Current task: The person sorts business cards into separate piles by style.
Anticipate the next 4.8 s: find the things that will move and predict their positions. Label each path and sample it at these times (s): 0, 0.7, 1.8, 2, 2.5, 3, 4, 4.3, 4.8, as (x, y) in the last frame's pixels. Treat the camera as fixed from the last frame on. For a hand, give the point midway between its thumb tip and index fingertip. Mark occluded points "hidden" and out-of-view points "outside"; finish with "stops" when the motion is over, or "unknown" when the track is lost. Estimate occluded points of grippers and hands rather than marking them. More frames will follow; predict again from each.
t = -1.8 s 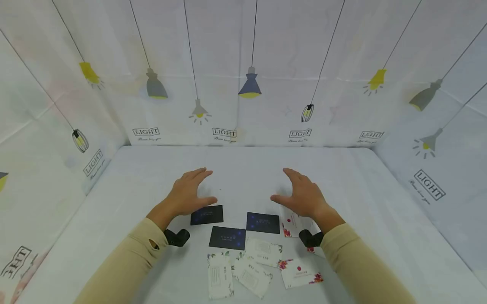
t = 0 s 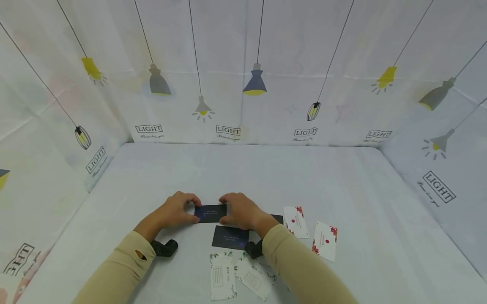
dark blue business card: (211, 214) (212, 211) (210, 211) (211, 210) (217, 202) (226, 188) (230, 177) stops
left hand: (207, 212) (207, 210) (210, 208) (210, 207) (213, 201) (221, 190) (225, 178) stops
right hand: (226, 209) (228, 208) (228, 208) (229, 207) (235, 199) (243, 188) (247, 176) stops

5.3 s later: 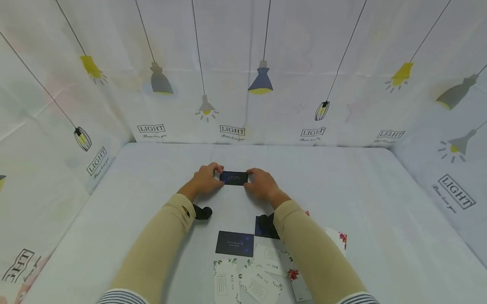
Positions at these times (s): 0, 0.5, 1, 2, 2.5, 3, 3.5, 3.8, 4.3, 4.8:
dark blue business card: (234, 244) (234, 244) (234, 244) (235, 244) (237, 239) (234, 236) (234, 236) (233, 235) (233, 240) (231, 235)
left hand: (229, 178) (226, 183) (228, 198) (234, 234) (233, 233) (231, 230) stops
right hand: (252, 177) (250, 181) (250, 200) (245, 236) stops

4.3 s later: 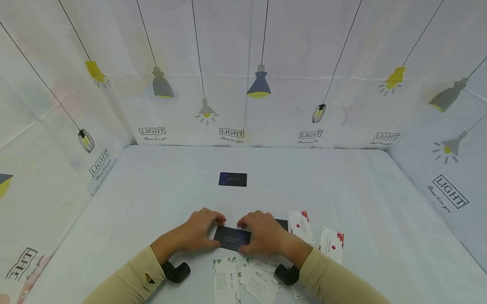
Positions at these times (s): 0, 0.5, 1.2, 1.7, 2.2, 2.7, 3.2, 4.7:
dark blue business card: (232, 239) (231, 234) (231, 234) (231, 232) (231, 220) (232, 204) (232, 189) (233, 180)
left hand: (230, 230) (229, 228) (228, 228) (227, 225) (227, 216) (229, 201) (229, 187) (231, 178)
right hand: (244, 235) (244, 233) (244, 230) (243, 230) (244, 218) (247, 204) (250, 189) (250, 179)

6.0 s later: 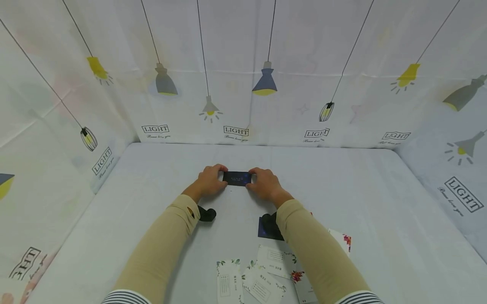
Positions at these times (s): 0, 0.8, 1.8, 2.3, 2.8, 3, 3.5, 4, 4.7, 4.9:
dark blue business card: (264, 231) (264, 231) (264, 231) (264, 231) (281, 234) (281, 233) (278, 233) stops
left hand: (234, 176) (233, 176) (245, 182) (260, 206) (270, 221) (270, 223) (270, 224) (269, 223) stops
right hand: (254, 178) (252, 177) (263, 189) (274, 213) (279, 225) (280, 224) (278, 222) stops

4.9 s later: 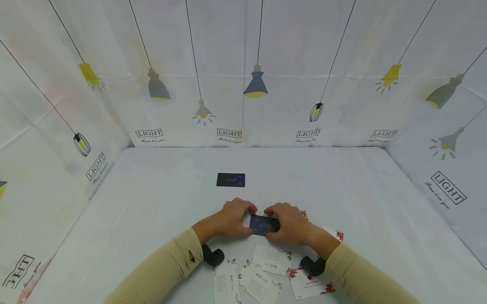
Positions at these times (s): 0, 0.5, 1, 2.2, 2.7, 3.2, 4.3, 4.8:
dark blue business card: (266, 226) (264, 222) (259, 215) (238, 187) (232, 180) stops
left hand: (261, 219) (257, 216) (253, 210) (233, 184) (228, 177) stops
right hand: (270, 222) (272, 220) (272, 213) (255, 186) (252, 179) stops

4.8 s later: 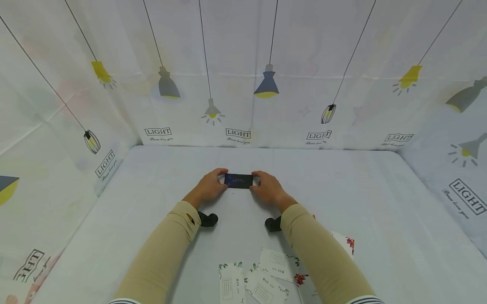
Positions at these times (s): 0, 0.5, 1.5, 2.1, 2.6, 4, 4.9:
left hand: (234, 177) (234, 178) (255, 200) (274, 238) (281, 255) (277, 253) (275, 251)
right hand: (257, 179) (258, 179) (269, 208) (286, 243) (290, 259) stops

